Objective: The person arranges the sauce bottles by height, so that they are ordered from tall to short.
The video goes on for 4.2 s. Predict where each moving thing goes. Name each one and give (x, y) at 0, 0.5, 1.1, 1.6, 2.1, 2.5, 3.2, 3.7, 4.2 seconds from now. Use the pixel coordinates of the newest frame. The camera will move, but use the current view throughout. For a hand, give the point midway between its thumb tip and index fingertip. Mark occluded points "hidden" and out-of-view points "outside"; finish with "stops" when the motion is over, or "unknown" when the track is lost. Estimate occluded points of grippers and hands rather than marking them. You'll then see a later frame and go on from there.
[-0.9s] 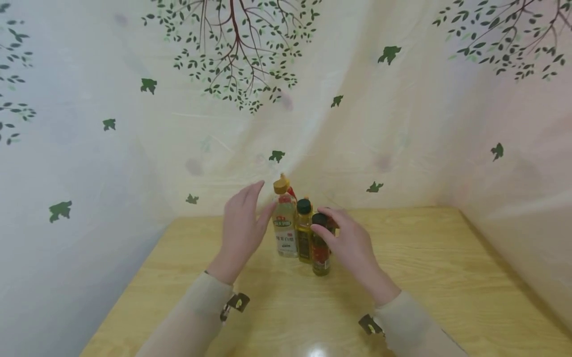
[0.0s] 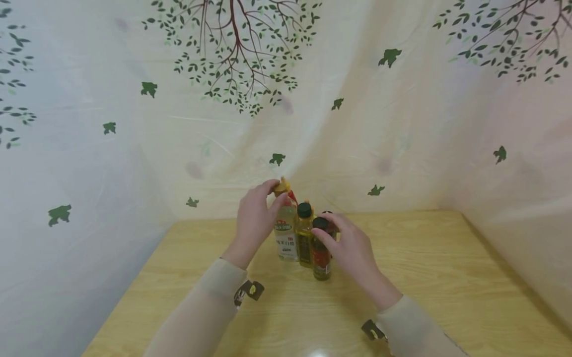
clear vinegar bottle with gold cap: (285, 226) (285, 227) (282, 227) (262, 225) (238, 222) (222, 222) (208, 223) (206, 222) (204, 220)
left hand: (283, 187) (285, 190) (280, 190) (257, 188) (229, 186) (211, 185) (197, 186) (193, 186) (192, 184)

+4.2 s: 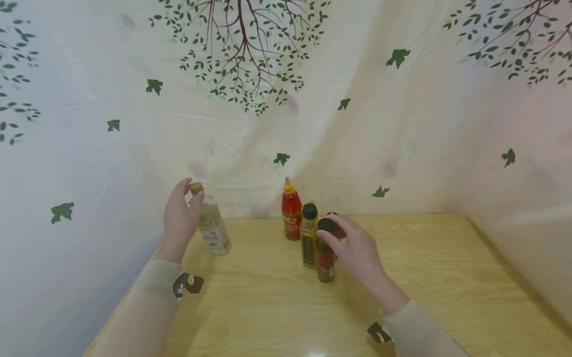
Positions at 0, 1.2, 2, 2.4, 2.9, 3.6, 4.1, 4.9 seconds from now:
red sauce bottle with yellow nozzle: (291, 211) (291, 211) (291, 211) (291, 211) (291, 211) (296, 210) (293, 209) (279, 212)
left hand: (196, 183) (263, 169) (292, 174) (294, 177) (292, 180) (291, 183) (288, 185) (271, 183)

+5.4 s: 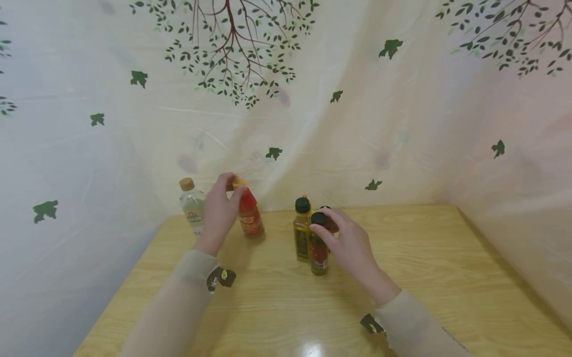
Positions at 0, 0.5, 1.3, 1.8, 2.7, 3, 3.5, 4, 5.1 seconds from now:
red sauce bottle with yellow nozzle: (248, 213) (236, 216) (228, 222) (229, 224) (229, 226) (230, 226) (217, 229) stops
left hand: (241, 180) (229, 184) (221, 190) (223, 192) (223, 194) (221, 192) (216, 185) (240, 179) (298, 195)

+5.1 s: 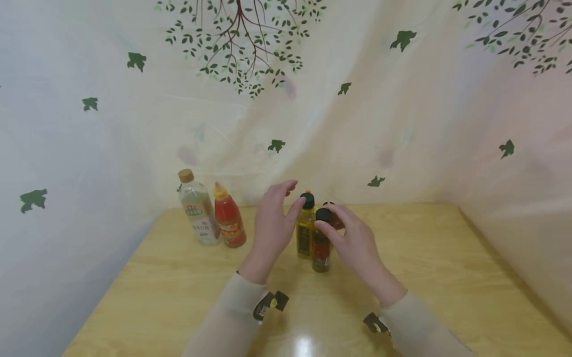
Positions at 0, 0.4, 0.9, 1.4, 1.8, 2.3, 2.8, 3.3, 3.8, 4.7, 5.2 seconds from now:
square olive oil bottle with dark label: (305, 227) (305, 227) (306, 229) (304, 228) (288, 220) (267, 215) (260, 217) (257, 217) stops
left hand: (303, 191) (309, 197) (311, 199) (306, 198) (288, 190) (265, 185) (257, 186) (252, 186) stops

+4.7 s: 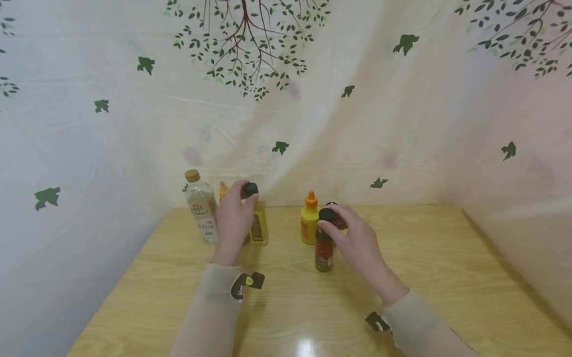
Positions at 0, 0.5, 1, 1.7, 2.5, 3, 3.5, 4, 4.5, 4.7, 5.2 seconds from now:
small round oil bottle with red label: (324, 243) (324, 243) (324, 243) (323, 244) (315, 241) (296, 224) (289, 214) (280, 216) (276, 219) stops
right hand: (323, 216) (323, 216) (323, 216) (323, 216) (316, 209) (297, 191) (287, 184) (277, 187) (272, 190) stops

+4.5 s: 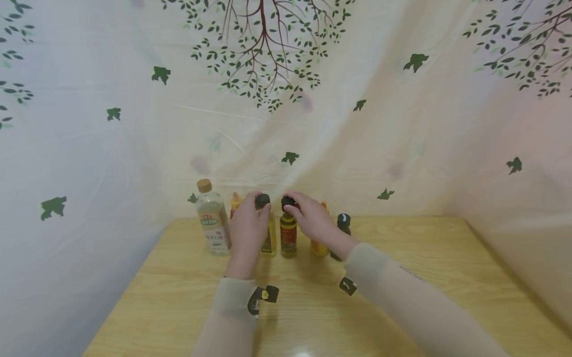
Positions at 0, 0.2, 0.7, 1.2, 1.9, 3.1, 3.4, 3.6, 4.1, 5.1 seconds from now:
yellow mustard bottle with orange cap: (320, 244) (320, 244) (320, 244) (320, 244) (320, 244) (320, 244) (320, 244) (320, 244) (316, 234) (314, 233)
right hand: (284, 200) (283, 201) (281, 202) (281, 203) (285, 197) (318, 203) (318, 208) (317, 210) (318, 213) (318, 216)

